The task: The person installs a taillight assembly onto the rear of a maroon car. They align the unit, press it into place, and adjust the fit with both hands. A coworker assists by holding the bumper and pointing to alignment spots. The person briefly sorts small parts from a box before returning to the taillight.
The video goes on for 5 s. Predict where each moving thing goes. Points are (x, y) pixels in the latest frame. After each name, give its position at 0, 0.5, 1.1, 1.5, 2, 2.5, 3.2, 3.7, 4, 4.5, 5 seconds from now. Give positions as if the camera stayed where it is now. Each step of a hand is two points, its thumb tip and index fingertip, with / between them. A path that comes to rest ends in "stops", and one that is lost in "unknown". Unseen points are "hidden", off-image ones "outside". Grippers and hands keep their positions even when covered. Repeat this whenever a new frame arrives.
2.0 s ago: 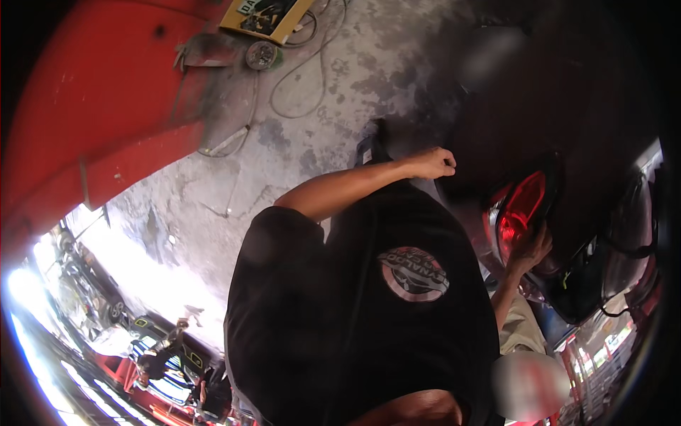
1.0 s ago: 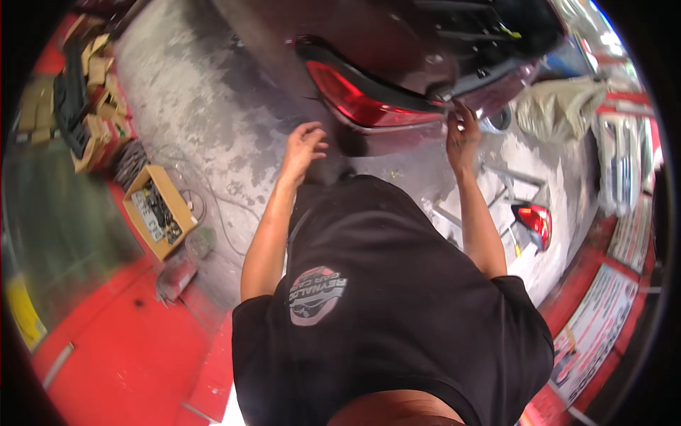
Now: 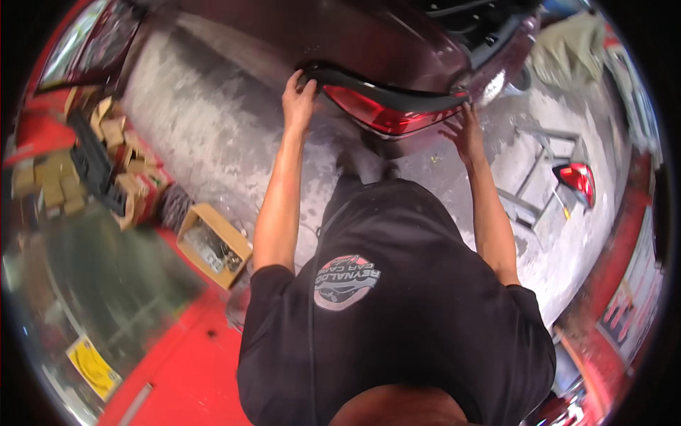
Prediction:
red taillight assembly with black trim: (383, 109) (388, 107) (381, 101) (386, 106) (402, 116) (393, 99) (385, 104) (378, 116) (387, 114) stops
left hand: (315, 81)/(301, 71) (298, 67)/(291, 74) (286, 67)/(273, 71) (299, 66)/(284, 71) (307, 75)/(308, 79) (318, 219)/(320, 218) (400, 203)/(398, 204) (408, 186)/(403, 186) (411, 186)/(407, 186) (405, 186)/(401, 185) (401, 190)/(399, 188)
right hand: (463, 106)/(463, 102) (441, 100)/(450, 100) (435, 93)/(448, 101) (437, 95)/(450, 101) (467, 127)/(456, 117) (464, 107)/(470, 84) (442, 92)/(435, 72) (445, 100)/(437, 78) (458, 102)/(452, 81) (456, 103)/(457, 76) (457, 107)/(459, 79)

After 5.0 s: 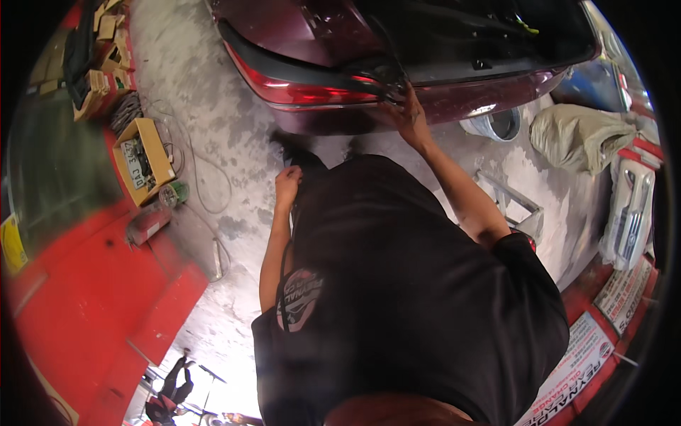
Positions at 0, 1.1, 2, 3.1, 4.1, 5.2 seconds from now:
red taillight assembly with black trim: (298, 83) (293, 81) (309, 70) (303, 89) (294, 93) (285, 110)
left hand: (298, 168)/(299, 166) (236, 72)/(243, 71) (239, 40)/(245, 44) (222, 58)/(237, 57) (209, 49)/(223, 40) (240, 104)/(251, 97)
right hand: (382, 105)/(403, 78) (401, 92)/(388, 87) (402, 91)/(392, 85) (391, 112)/(396, 89) (391, 110)/(390, 95) (394, 102)/(392, 92)

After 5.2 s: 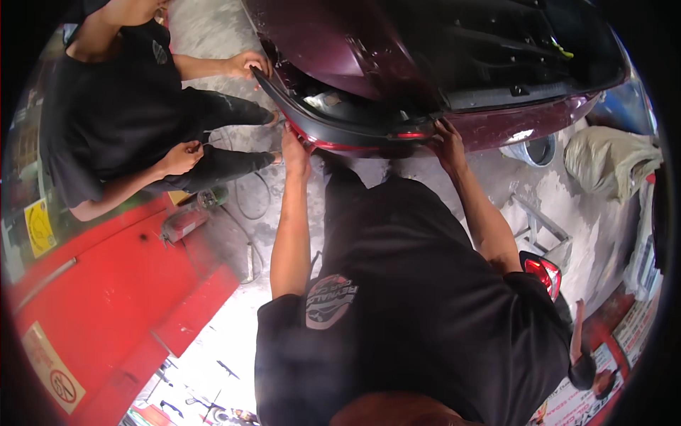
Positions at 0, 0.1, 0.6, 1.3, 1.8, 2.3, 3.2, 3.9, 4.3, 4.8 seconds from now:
red taillight assembly with black trim: (330, 132) (329, 132) (329, 132) (331, 125) (334, 122) (335, 121) (345, 114) (334, 118) (351, 123) (336, 115)
left hand: (286, 123)/(297, 116) (285, 123)/(296, 117) (284, 123)/(297, 117) (289, 122)/(301, 117) (291, 121)/(305, 116) (292, 120)/(305, 114) (299, 114)/(308, 110) (296, 118)/(305, 113) (299, 119)/(300, 112) (281, 114)/(287, 108)
right hand: (435, 129)/(433, 118) (433, 133)/(431, 121) (437, 123)/(433, 115) (439, 120)/(432, 114) (426, 136)/(429, 116) (429, 139)/(435, 116) (433, 134)/(431, 117) (427, 137)/(425, 127) (450, 122)/(438, 116) (443, 118)/(441, 112)

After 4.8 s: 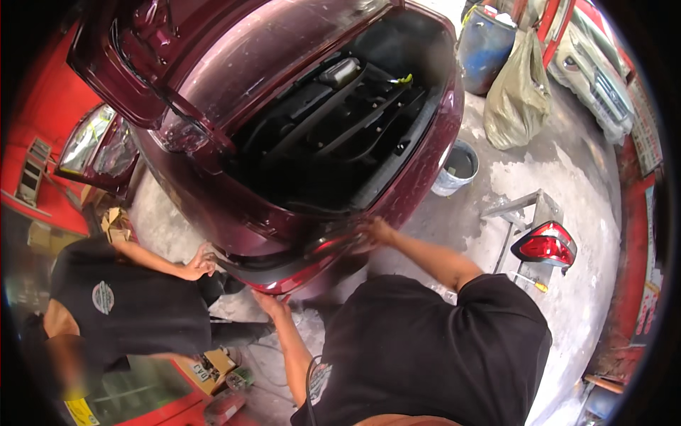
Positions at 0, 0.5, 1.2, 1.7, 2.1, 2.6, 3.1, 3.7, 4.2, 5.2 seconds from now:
red taillight assembly with black trim: (287, 271) (286, 268) (284, 265) (282, 275) (282, 275) (281, 276) (280, 276) (283, 274) (284, 275) (278, 257)
left hand: (250, 289)/(253, 283) (255, 289)/(258, 286) (262, 280)/(266, 277) (257, 286)/(261, 281) (257, 285)/(262, 279) (257, 286)/(261, 280) (257, 285)/(261, 280) (258, 286)/(261, 281) (258, 287)/(264, 281) (255, 268)/(255, 267)
right hand: (359, 220)/(358, 215) (420, 52)/(418, 45) (368, 223)/(357, 222) (364, 233)/(359, 226) (366, 231)/(363, 221) (368, 226)/(359, 223) (367, 224)/(356, 225) (368, 222)/(361, 223) (365, 224)/(354, 225) (364, 238)/(358, 233)

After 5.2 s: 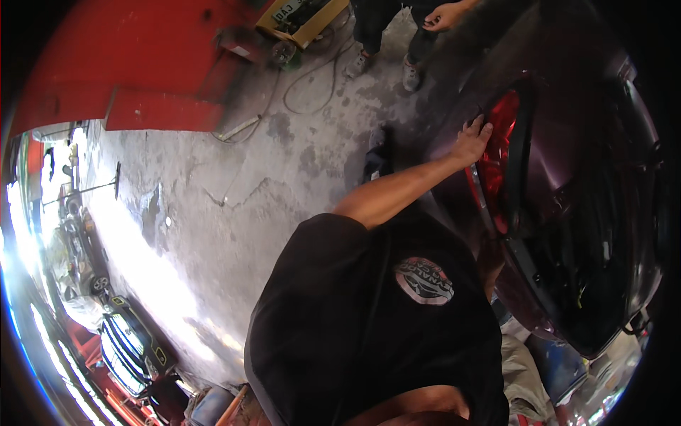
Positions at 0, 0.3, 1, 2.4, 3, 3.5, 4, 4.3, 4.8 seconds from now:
red taillight assembly with black trim: (503, 162) (502, 160) (502, 164) (505, 138) stops
left hand: (489, 125)/(478, 116) (492, 123)/(481, 114) (481, 160)/(466, 140) (356, 208)/(359, 200) (290, 181)/(293, 180) (233, 125)/(242, 125) (259, 89)/(261, 94) (271, 48)/(273, 49) (277, 35)/(275, 29)
right hand: (486, 239)/(491, 234) (487, 234)/(494, 229) (490, 243)/(492, 233) (445, 226)/(438, 217) (322, 172)/(323, 172) (294, 108)/(302, 114) (257, 69)/(260, 73) (277, 41)/(279, 41) (305, 23)/(304, 19)

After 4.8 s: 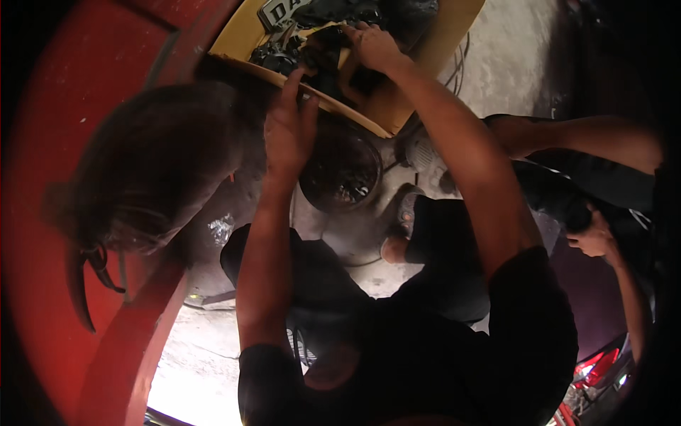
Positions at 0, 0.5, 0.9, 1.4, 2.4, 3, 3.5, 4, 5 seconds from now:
long black plastic piece: hidden (365, 66) (374, 74) (393, 75) stops
small dark metal part: hidden hidden hidden hidden hidden hidden hidden (357, 21) outside
left hand: (312, 98)/(300, 72) (313, 94)/(307, 80) (316, 96)/(308, 85) (329, 101)/(321, 90) stops
right hand: (354, 41)/(346, 28) (333, 26)/(333, 13) (372, 53)/(368, 51) (402, 50)/(405, 46) (395, 50)/(401, 46) (379, 33)/(384, 22) (372, 24)/(377, 16) (360, 30)/(360, 28) outside

